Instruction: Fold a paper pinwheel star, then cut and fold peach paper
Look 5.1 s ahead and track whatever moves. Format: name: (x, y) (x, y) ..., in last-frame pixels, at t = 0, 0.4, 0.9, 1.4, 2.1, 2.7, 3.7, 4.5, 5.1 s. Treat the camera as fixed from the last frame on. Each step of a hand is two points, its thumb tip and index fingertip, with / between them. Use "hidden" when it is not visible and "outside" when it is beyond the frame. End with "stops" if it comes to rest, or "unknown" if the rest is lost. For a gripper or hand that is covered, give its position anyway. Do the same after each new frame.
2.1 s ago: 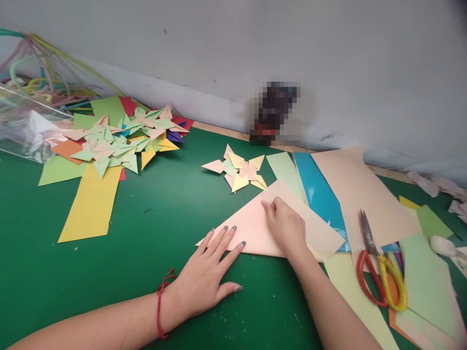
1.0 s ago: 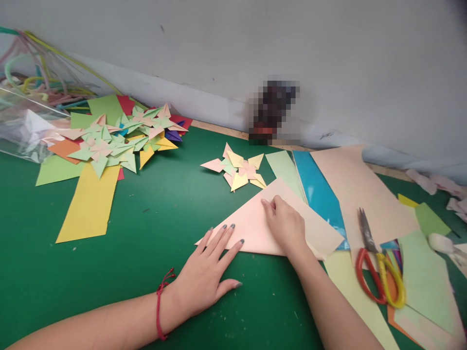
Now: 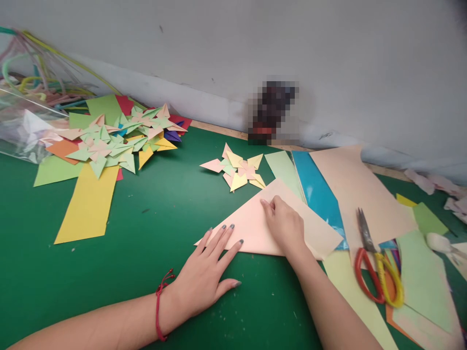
right hand: (265, 201)/(272, 212) (265, 202)/(272, 212) (263, 200)/(265, 206) (262, 200)/(264, 207) (254, 201)/(263, 206) (254, 202)/(263, 206) (254, 202)/(263, 206) (264, 200)/(271, 208) (266, 199)/(272, 209)

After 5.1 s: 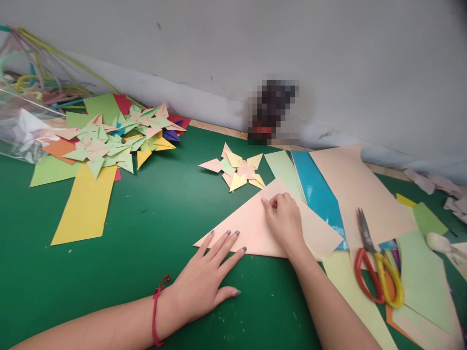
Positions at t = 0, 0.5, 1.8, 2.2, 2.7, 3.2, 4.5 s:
right hand: (265, 199)/(272, 209) (265, 199)/(272, 209) (259, 200)/(261, 205) (260, 200)/(261, 205) (260, 199)/(261, 203) (251, 209)/(247, 207) (317, 224)/(311, 217)

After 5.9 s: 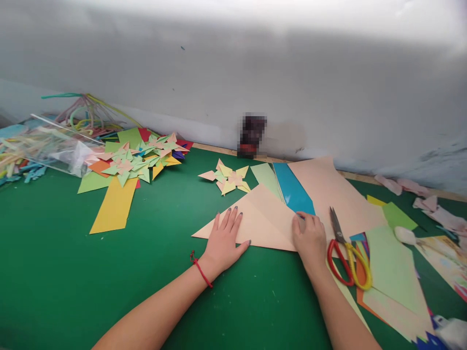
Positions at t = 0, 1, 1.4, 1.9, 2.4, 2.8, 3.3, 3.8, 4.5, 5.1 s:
right hand: (296, 218)/(297, 213) (288, 237)/(288, 240) (282, 238)/(283, 253) (283, 236)/(283, 254) (282, 236)/(282, 253) (281, 236)/(281, 251) (283, 237)/(282, 254) (282, 238)/(282, 256) (280, 239)/(280, 245) (267, 242)/(275, 251)

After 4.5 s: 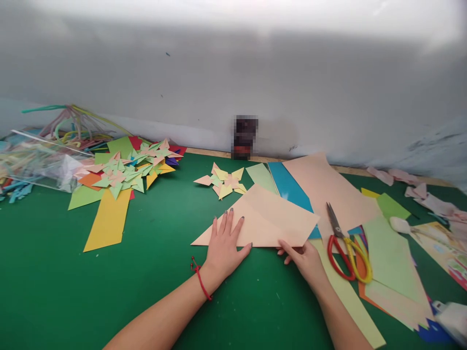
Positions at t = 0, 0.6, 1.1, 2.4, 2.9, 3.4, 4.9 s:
folded peach paper sheet: (258, 219) (257, 218) (257, 220) (255, 222) (254, 224) (251, 222) (246, 229)
left hand: (250, 242)/(243, 217) (257, 245)/(250, 221) (247, 244)/(256, 230) (240, 243)/(252, 227) (240, 244)/(252, 228) (241, 242)/(254, 230) (247, 251)/(248, 229)
right hand: (280, 240)/(280, 246) (268, 244)/(276, 253) (269, 247)/(273, 257) (265, 244)/(273, 256) (269, 244)/(274, 260) (266, 248)/(273, 257) (315, 240)/(316, 231)

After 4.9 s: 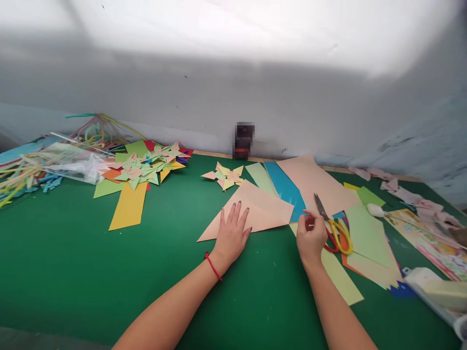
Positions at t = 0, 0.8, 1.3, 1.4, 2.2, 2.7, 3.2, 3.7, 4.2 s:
left hand: (249, 226)/(249, 209) (240, 229)/(240, 213) (229, 217)/(226, 205) (221, 213)/(218, 208) (219, 221)/(218, 213) (216, 223)/(217, 217) (240, 231)/(241, 215) (241, 233)/(241, 214) (234, 230)/(228, 210)
right hand: (303, 215)/(304, 210) (242, 220)/(243, 206) (256, 217)/(258, 205) (261, 218)/(262, 206) (263, 220)/(263, 219) (276, 215)/(275, 210) (267, 222)/(267, 217) (243, 226)/(245, 211) unknown

